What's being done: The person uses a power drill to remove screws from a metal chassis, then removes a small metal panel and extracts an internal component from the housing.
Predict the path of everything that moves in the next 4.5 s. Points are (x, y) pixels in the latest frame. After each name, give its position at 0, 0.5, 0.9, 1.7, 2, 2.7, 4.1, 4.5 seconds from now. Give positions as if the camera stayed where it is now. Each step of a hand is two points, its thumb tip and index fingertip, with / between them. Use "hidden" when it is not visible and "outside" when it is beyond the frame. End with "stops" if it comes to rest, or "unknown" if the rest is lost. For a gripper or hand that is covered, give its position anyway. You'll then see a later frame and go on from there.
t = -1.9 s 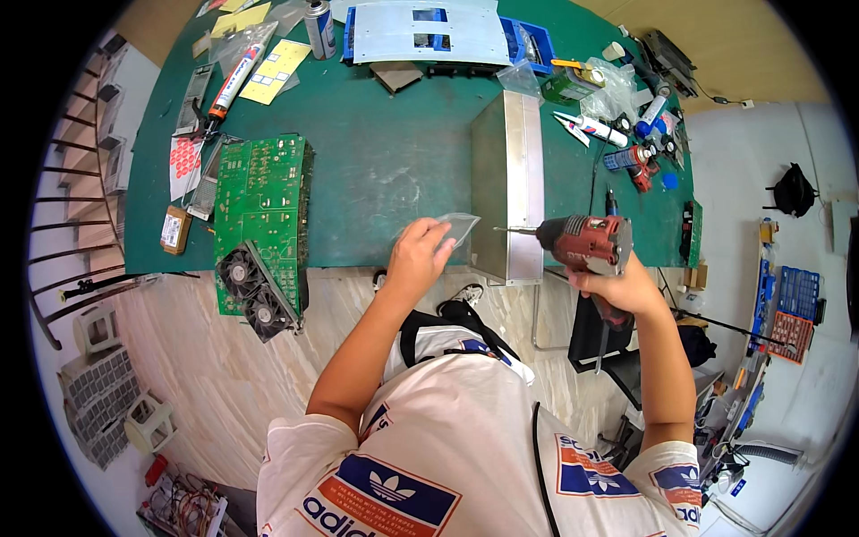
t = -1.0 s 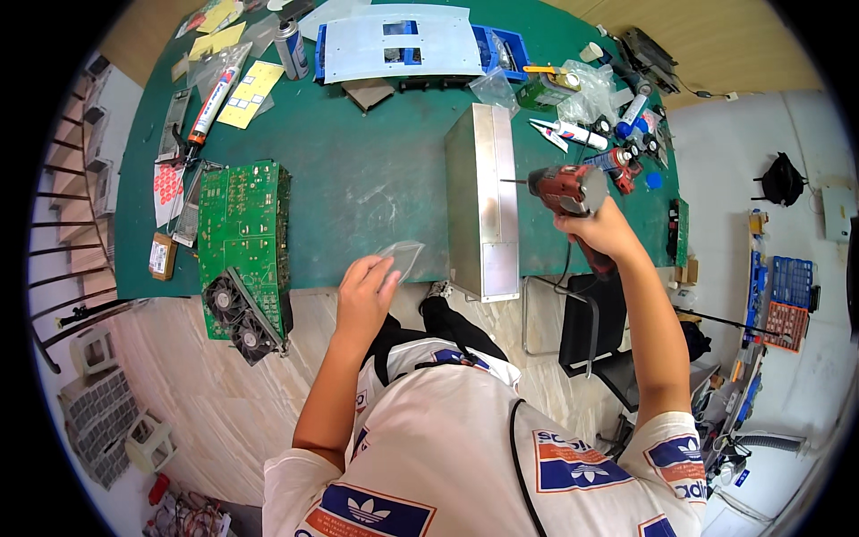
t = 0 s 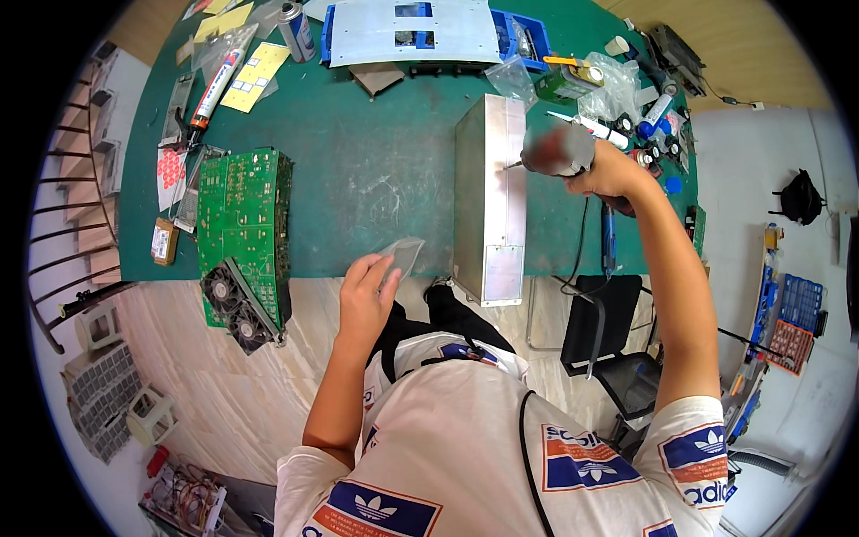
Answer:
red cordless power drill: (558, 152) (551, 146) (556, 147) (568, 157) (573, 189) (570, 212) (557, 94) (552, 77)
small clear plastic bag: (403, 254) (403, 249) (404, 247) (408, 246) (417, 240) (435, 238) (401, 247) (392, 249)
left hand: (394, 272)/(389, 257) (395, 268)/(388, 252) (393, 267)/(387, 252) (396, 267)/(389, 253) (406, 262)/(399, 246) (422, 256)/(417, 242) (391, 263)/(384, 250) (386, 264)/(378, 251)
right hand: (571, 188)/(563, 167) (563, 183)/(564, 168) (564, 187)/(558, 167) (569, 195)/(564, 167) (571, 232)/(560, 193) (564, 262)/(552, 213) (568, 130)/(555, 105) (574, 111)/(557, 95)

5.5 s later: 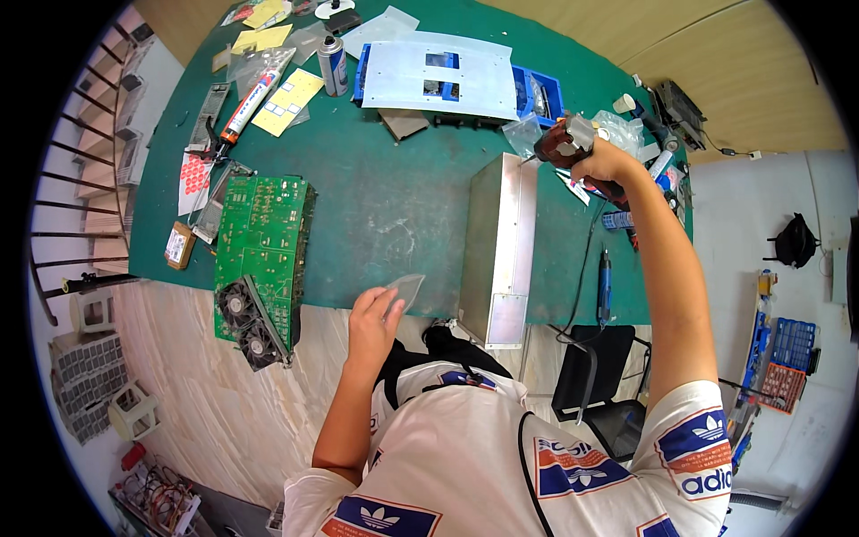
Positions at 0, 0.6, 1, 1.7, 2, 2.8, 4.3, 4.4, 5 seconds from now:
red cordless power drill: (566, 144) (576, 173) (519, 274) (616, 305) (619, 322) (589, 275) (571, 255) stops
small clear plastic bag: (405, 289) (412, 280) (444, 255) (412, 268) (384, 266) (352, 229) stops
left hand: (399, 304)/(394, 291) (406, 293)/(399, 280) (438, 277)/(429, 258) (405, 280)/(401, 267) (369, 270)/(373, 261) (372, 342)/(370, 336) (407, 354)/(409, 331) (414, 347)/(410, 319) (424, 296)/(482, 293)
right hand: (573, 180)/(562, 153) (584, 209)/(573, 180) (538, 298)/(528, 261) (586, 325)/(585, 297) (587, 336)/(584, 321) (562, 278)/(555, 278) (560, 269)/(570, 267) (567, 276)/(575, 273) (571, 397)/(589, 333)

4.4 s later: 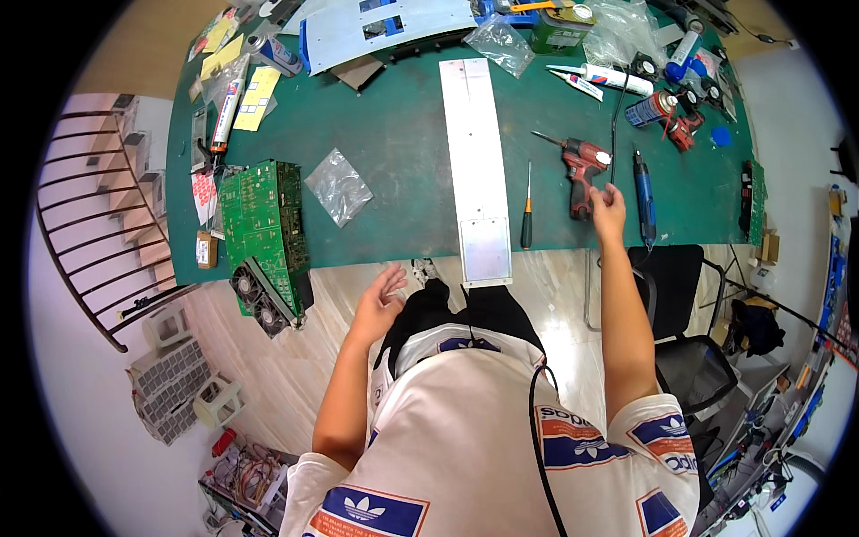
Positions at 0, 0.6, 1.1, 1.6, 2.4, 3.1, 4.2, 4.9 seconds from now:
red cordless power drill: (582, 161) (582, 161) (582, 161) (582, 161) (586, 162) (712, 195) (586, 313) (561, 309)
left hand: (402, 294)/(399, 265) (342, 245)/(422, 226) (287, 268)/(383, 233) (303, 254)/(385, 218) (433, 299)/(429, 285) (444, 305)/(443, 296) (484, 279)/(492, 284) (484, 277)/(495, 282)
right hand: (591, 189)/(605, 186) (499, 362)/(517, 264) (403, 273)/(397, 209) (367, 287)/(356, 230) (573, 205)/(602, 197) (656, 213)/(681, 195) (560, 351)/(568, 318) (563, 328)/(549, 286)

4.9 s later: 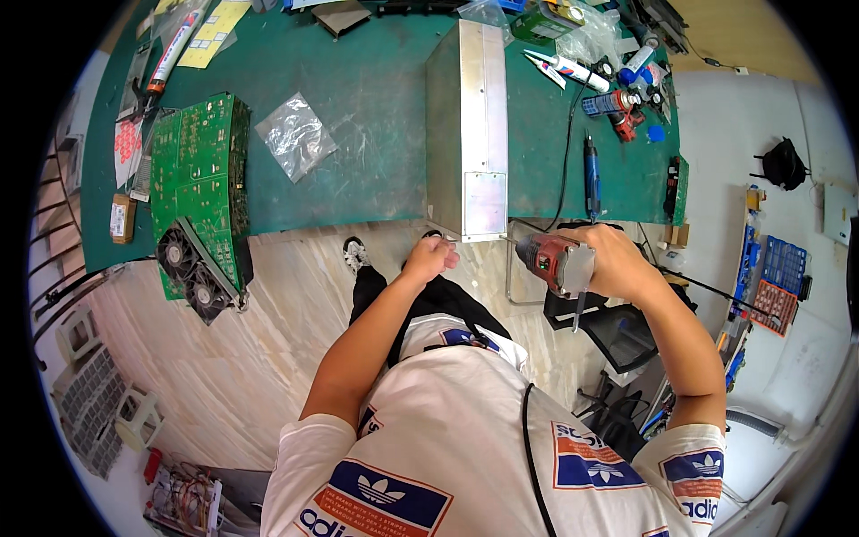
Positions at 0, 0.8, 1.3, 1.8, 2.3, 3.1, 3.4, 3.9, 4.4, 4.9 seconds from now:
red cordless power drill: (557, 263) (563, 252) (569, 251) (581, 256) (593, 267) (583, 277) (522, 258) (568, 268) (564, 263) (528, 253)
small clear plastic bag: (295, 137) (295, 137) (295, 137) (295, 137) (295, 137) (344, 153) (417, 204) (401, 194) (327, 141) (346, 150)
left hand: (446, 242)/(455, 248) (445, 239)/(454, 245) (445, 239)/(454, 245) (447, 239)/(453, 244) (412, 239)/(415, 236) (324, 169)/(319, 161) (399, 227)/(395, 207) (380, 210)/(378, 195) (338, 186)/(335, 161) (448, 180)/(445, 171)
right hand: (570, 277)/(553, 238) (567, 285)/(562, 254) (566, 289)/(563, 254) (572, 292)/(570, 258) (574, 302)/(572, 269) (556, 315)/(556, 281) (505, 302)/(501, 266) (545, 308)/(542, 271) (553, 279)/(537, 252) (515, 259)/(488, 237)

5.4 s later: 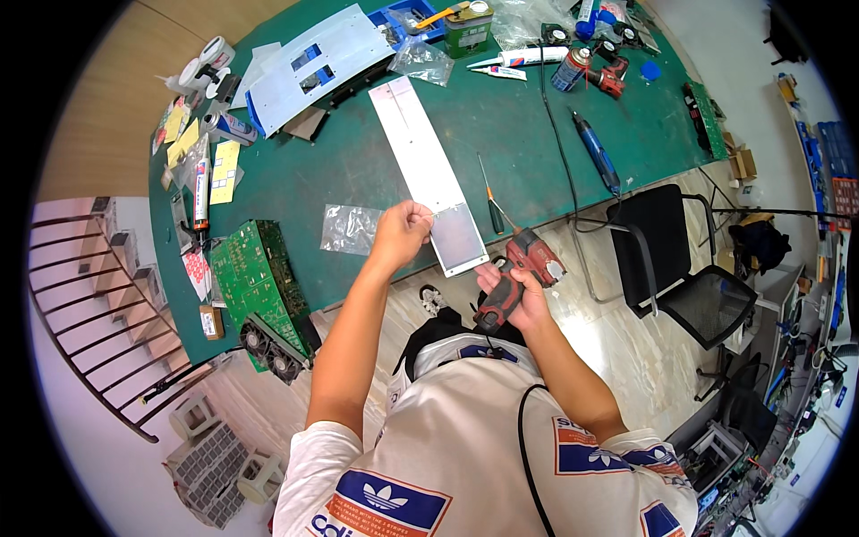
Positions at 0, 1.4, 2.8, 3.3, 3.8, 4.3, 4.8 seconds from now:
red cordless power drill: (530, 262) (532, 263) (534, 262) (538, 264) (530, 264) (547, 244) (542, 162)
small rectangular metal panel: (458, 235) (474, 233) (349, 292) (337, 268) stops
left hand: (430, 218)/(430, 220) (455, 212)/(454, 209) (327, 290)/(329, 289) (313, 271)/(309, 270) (459, 287)/(464, 284) (462, 276)/(470, 275) (459, 279)/(469, 278)
right hand: (515, 271)/(494, 260) (517, 269)/(494, 260) (522, 268)/(496, 263) (522, 268)/(502, 261) (518, 269)/(491, 262) (537, 255)/(525, 252) (530, 169)/(528, 170)

